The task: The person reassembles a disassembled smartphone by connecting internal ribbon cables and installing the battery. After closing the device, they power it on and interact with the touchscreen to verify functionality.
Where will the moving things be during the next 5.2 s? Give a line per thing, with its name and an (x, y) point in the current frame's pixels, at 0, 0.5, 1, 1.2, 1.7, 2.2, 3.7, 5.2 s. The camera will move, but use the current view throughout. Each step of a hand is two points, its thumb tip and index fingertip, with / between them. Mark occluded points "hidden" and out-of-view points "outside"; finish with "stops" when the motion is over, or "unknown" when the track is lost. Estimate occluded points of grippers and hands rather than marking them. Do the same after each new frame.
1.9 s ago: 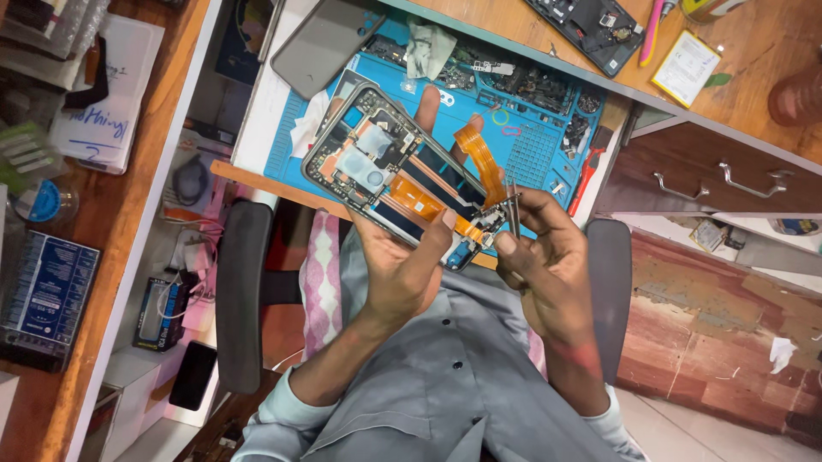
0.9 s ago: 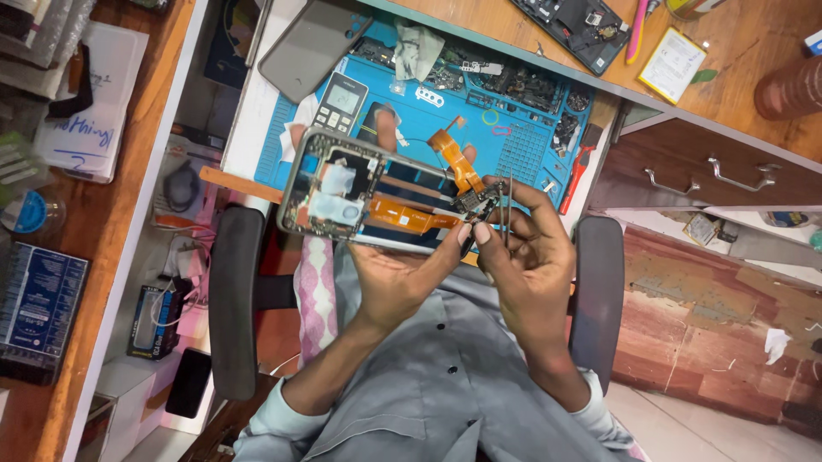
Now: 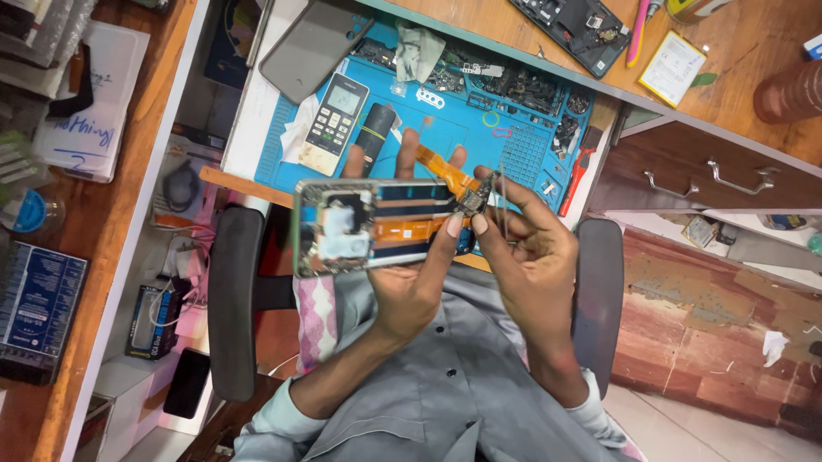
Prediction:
metal tweezers: (500, 205) (506, 211) (551, 201) (550, 216) (514, 278) (515, 266) (524, 206) (509, 203)
orange ribbon cable with small circuit board: (451, 176) (446, 170) (447, 173) (454, 175) (449, 187) (459, 226) (468, 222) (454, 234)
left hand: (456, 221)/(358, 153) (451, 217)/(371, 145) (450, 220)/(378, 146) (455, 223)/(386, 147) (453, 224)/(380, 146) (449, 222)/(369, 143) (444, 226)/(378, 155) (455, 231)/(381, 153)
right hand: (478, 220)/(490, 173) (475, 223)/(490, 179) (520, 213)/(521, 183) (500, 207)/(512, 194) (488, 237)/(507, 237) (474, 248)/(487, 223) (493, 214)/(497, 196) (482, 216)/(488, 191)

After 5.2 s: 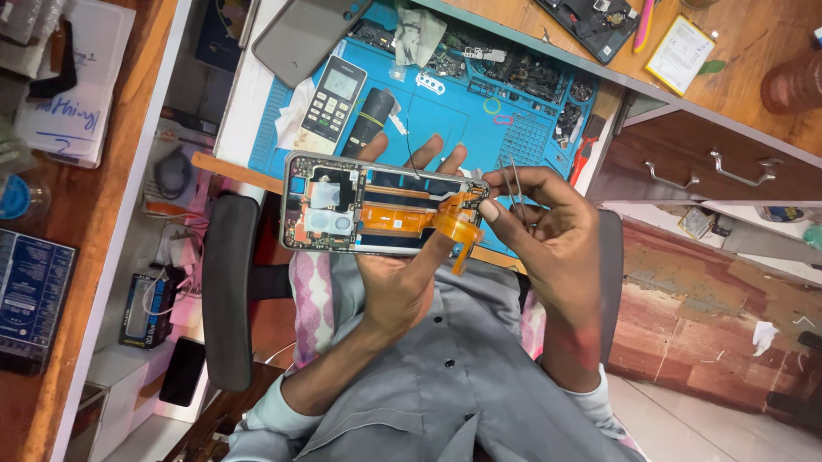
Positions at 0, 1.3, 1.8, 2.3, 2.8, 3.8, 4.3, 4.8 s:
opened smartphone frame: (381, 208) (375, 230) (372, 231) (374, 231) (368, 231) (375, 253) stops
metal tweezers: (516, 195) (486, 235) (484, 227) (486, 234) (498, 232) (499, 222) (482, 221) (473, 223)
orange ribbon cable with small circuit board: (457, 227) (457, 234) (464, 229) (452, 234) (426, 229) (450, 243) stops
left hand: (459, 225)/(382, 139) (457, 223)/(374, 181) (459, 221)/(370, 184) (457, 213)/(373, 181) (450, 211)/(369, 185) (438, 232)/(374, 211) (437, 245)/(370, 213) (437, 243)/(370, 218)
right hand: (487, 208)/(493, 181) (472, 230)/(487, 209) (465, 225)/(482, 204) (471, 236)/(486, 213) (462, 224)/(476, 202) (457, 225)/(480, 190) (456, 230)/(471, 193) (455, 228)/(465, 187)

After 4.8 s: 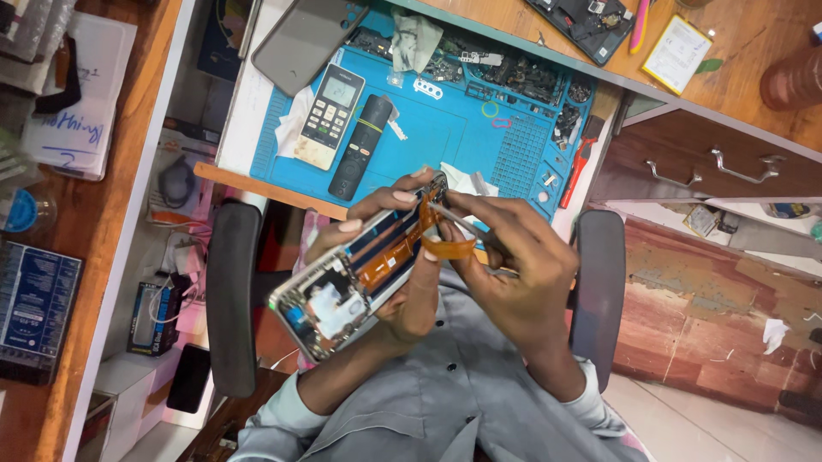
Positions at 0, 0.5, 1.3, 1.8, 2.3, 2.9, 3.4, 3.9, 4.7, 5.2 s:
opened smartphone frame: (365, 263) (359, 250) (357, 257) (360, 260) (368, 258) (368, 260) (363, 256) (358, 258) (355, 243) (358, 249)
metal tweezers: (467, 227) (449, 228) (458, 222) (456, 219) (447, 208) (449, 218) (448, 220) (457, 220) (472, 219) (463, 217)
orange ribbon cable with small circuit board: (442, 244) (425, 236) (427, 230) (435, 233) (442, 231) (465, 231) (466, 229) (468, 219) (425, 233) (424, 242)
left hand: (431, 248)/(363, 225) (429, 240)/(346, 204) (427, 237)/(355, 211) (431, 237)/(367, 219) (434, 237)/(372, 216) (435, 237)/(371, 218) (433, 223)/(379, 203) (451, 243)/(412, 190) (431, 216)/(345, 197) (431, 220)/(355, 195)

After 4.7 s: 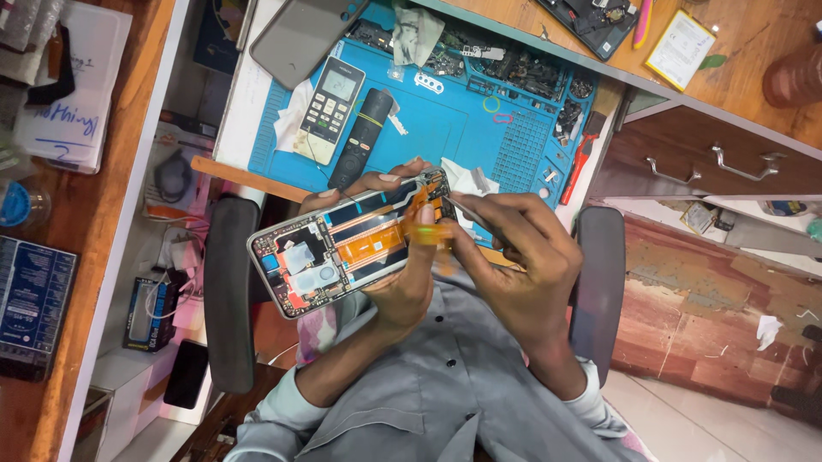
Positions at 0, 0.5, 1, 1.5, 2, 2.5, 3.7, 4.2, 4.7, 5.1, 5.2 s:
opened smartphone frame: (353, 241) (356, 247) (357, 245) (353, 245) (354, 243) (361, 244) (367, 262) (367, 258) (358, 243) (352, 239) (353, 237)
metal tweezers: (473, 217) (464, 215) (469, 225) (478, 233) (477, 214) (481, 193) (482, 178) (488, 177) (486, 177) (482, 194) (482, 194)
orange ribbon cable with small circuit board: (425, 231) (424, 240) (421, 244) (412, 240) (410, 242) (412, 243) (440, 255) (419, 262) (408, 244) (408, 237) (405, 231)
left hand: (431, 214)/(343, 194) (431, 218)/(354, 192) (433, 216)/(346, 192) (433, 212)/(349, 198) (433, 212)/(346, 191) (442, 221)/(341, 193) (438, 228)/(376, 209) (440, 226)/(425, 203) (430, 219)/(368, 191) (424, 214)/(353, 182) (426, 216)/(353, 184)
right hand: (449, 227)/(465, 192) (452, 232)/(457, 192) (454, 234)/(463, 199) (451, 233)/(473, 184) (449, 233)/(459, 185) (465, 207)/(465, 212) (454, 206)/(460, 197) (465, 205)/(466, 200) (456, 198)/(458, 193) (448, 222)/(453, 188) (447, 221)/(452, 184)

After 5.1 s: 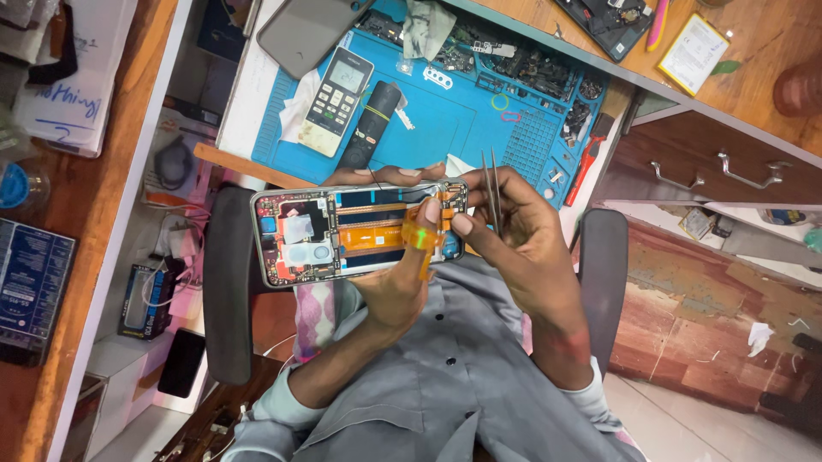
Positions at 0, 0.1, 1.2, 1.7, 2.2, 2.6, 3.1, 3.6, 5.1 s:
opened smartphone frame: (362, 234) (362, 232) (361, 252) (365, 266) (370, 271) (371, 236) (373, 237) (370, 234) (451, 221)
metal tweezers: (493, 194) (493, 194) (494, 185) (495, 185) (494, 190) (510, 175) (510, 182) (503, 176) (519, 180)
orange ribbon cable with small circuit board: (420, 234) (416, 228) (426, 258) (432, 267) (444, 263) (420, 241) (422, 236) (414, 232) (471, 254)
left hand: (437, 211)/(367, 176) (438, 213)/(366, 178) (431, 218)/(379, 201) (440, 224)/(388, 208) (443, 222)/(390, 213) (438, 213)/(437, 190) (442, 213)/(437, 188) (434, 206)/(399, 179) (481, 234)/(463, 152)
right hand: (459, 221)/(464, 187) (457, 219)/(463, 183) (470, 211)/(461, 190) (472, 213)/(466, 192) (460, 215)/(455, 187) (504, 190)/(477, 188) (480, 194)/(470, 190) (474, 196)/(465, 190) (567, 219)/(565, 173)

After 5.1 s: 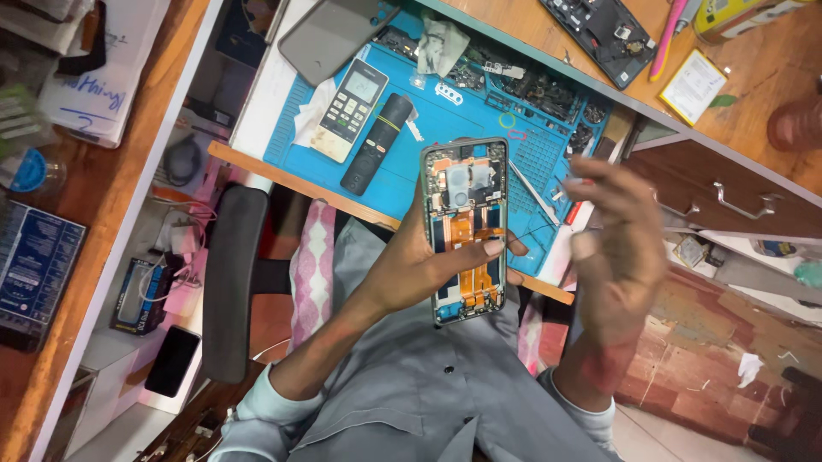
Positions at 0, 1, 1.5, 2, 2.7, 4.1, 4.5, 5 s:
opened smartphone frame: (465, 231) (477, 238) (481, 238) (480, 236) (480, 228) stops
left hand: (494, 244)/(479, 167) (496, 259)/(494, 189) (495, 262)/(489, 171) (498, 255)/(494, 175) (487, 235)/(490, 153) (491, 228)/(482, 156) (484, 227)/(480, 155) (489, 235)/(475, 148)
right hand: (578, 232)/(577, 189) (497, 219)/(497, 202) (506, 220)/(514, 157) (504, 215)/(510, 159) (495, 220)/(509, 155) (491, 215)/(498, 163) (470, 230)/(497, 155) (470, 228)/(497, 151)

